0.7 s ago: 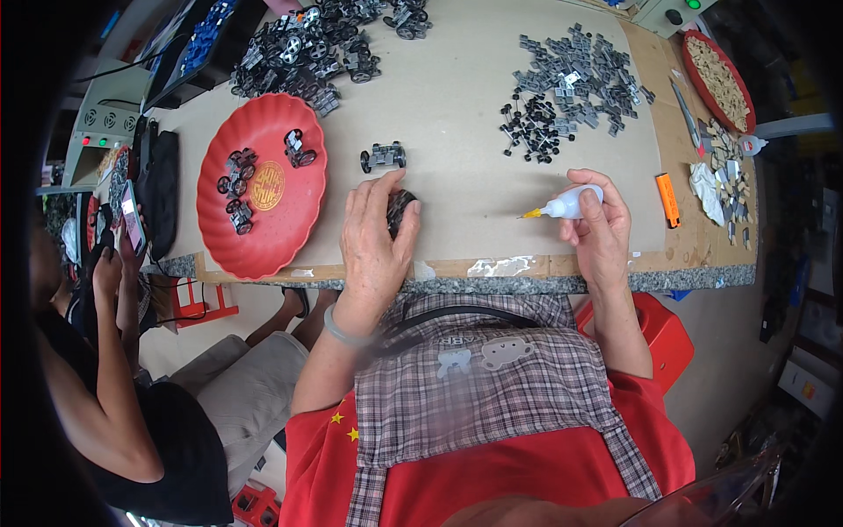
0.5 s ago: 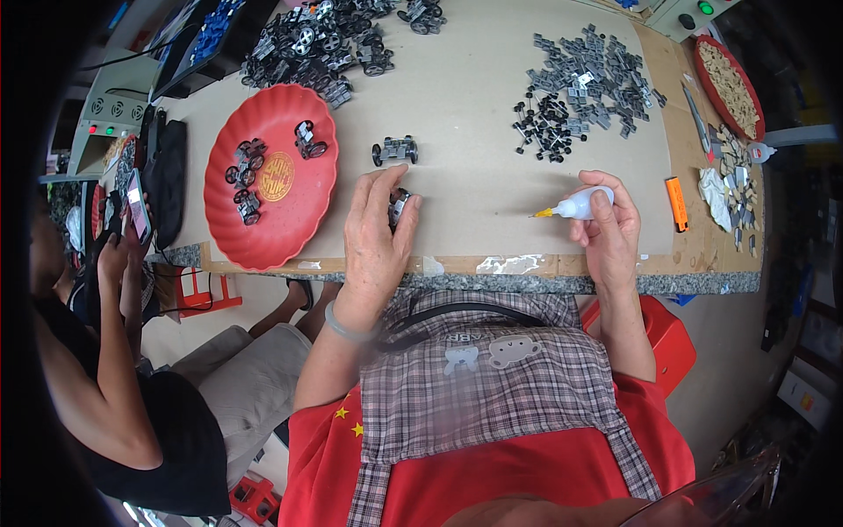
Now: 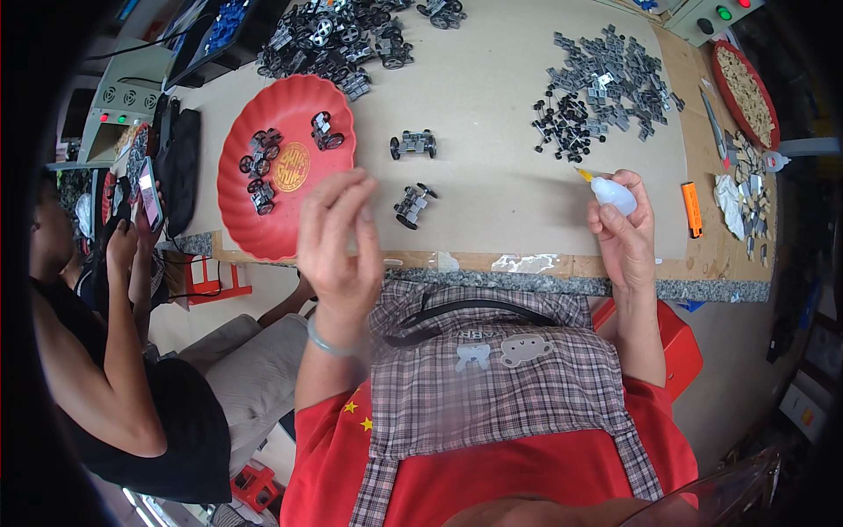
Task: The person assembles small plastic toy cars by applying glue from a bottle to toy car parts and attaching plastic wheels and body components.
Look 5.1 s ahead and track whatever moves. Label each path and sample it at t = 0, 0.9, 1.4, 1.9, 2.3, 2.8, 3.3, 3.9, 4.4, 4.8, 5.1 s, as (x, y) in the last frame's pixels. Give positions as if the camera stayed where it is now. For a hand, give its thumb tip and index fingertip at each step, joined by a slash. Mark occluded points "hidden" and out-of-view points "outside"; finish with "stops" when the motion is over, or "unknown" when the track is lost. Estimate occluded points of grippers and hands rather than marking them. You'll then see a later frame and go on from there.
small glue bottle with yellow nozzle: (611, 195) (621, 209) (605, 176) (590, 174) (595, 191) (625, 214) (568, 257) (586, 233) (577, 232) stops
gray toy car chassis with black wheels: hidden (447, 5) (445, 27) (480, 74) (498, 132) (521, 205) (523, 244) (528, 247) (525, 257) (524, 242) (517, 239)
metal axle with two small black wheels: hidden hidden hidden hidden hidden (579, 192) (521, 227) (530, 233) (527, 241) (524, 234) (524, 229)
left hand: (365, 199)/(370, 178) (451, 23)/(445, 15) (442, 40)/(434, 34) (458, 77)/(476, 81) (475, 137)/(499, 118) (489, 189)/(517, 190) (509, 224)/(521, 230) (522, 234)/(522, 233) (523, 244)/(523, 240) (519, 240)/(520, 224) (520, 242)/(517, 222)
right hand: (611, 200)/(609, 175) (590, 207)/(600, 201) (589, 171)/(595, 160) (584, 168)/(587, 153) (589, 187)/(588, 173) (587, 207)/(585, 189) (552, 242)/(536, 221) (539, 242)/(541, 219) (538, 264)/(538, 244) (533, 242)/(537, 225) (533, 233)/(539, 218)

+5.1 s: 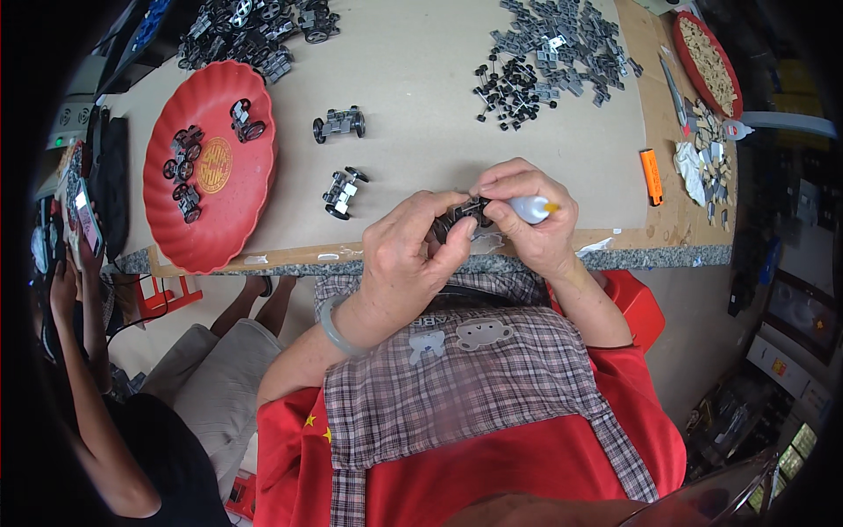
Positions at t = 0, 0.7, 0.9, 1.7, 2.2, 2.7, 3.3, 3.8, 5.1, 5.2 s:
small glue bottle with yellow nozzle: (531, 208) (497, 235) (496, 237) (526, 203) (525, 217) (522, 205) (513, 203) (510, 199) (537, 153) (537, 150)
gray toy car chassis with black wheels: (462, 219) (450, 216) (450, 217) (461, 220) (463, 246) (461, 237) (453, 228) (449, 226) (435, 193) (434, 194)
metal axle with two small black wheels: (469, 207) (456, 202) (457, 202) (464, 209) (469, 234) (463, 222) (459, 218) (451, 209) (430, 180) (430, 180)
left hand: (466, 221)/(460, 200) (462, 218)/(451, 200) (463, 216)/(452, 202) (460, 221)/(456, 202) (466, 239)/(465, 229) (460, 231)/(458, 215) (454, 230)/(454, 214) (448, 220)/(450, 207) (431, 194)/(426, 180) (430, 194)/(425, 180)
right hand: (480, 211)/(485, 194) (473, 208)/(474, 184) (477, 198)/(475, 184) (475, 216)/(480, 194) (482, 258)/(479, 232) (477, 235)/(477, 216) (470, 231)/(469, 212) (466, 227)/(463, 203) (507, 152)/(499, 132) (509, 150)/(500, 129)

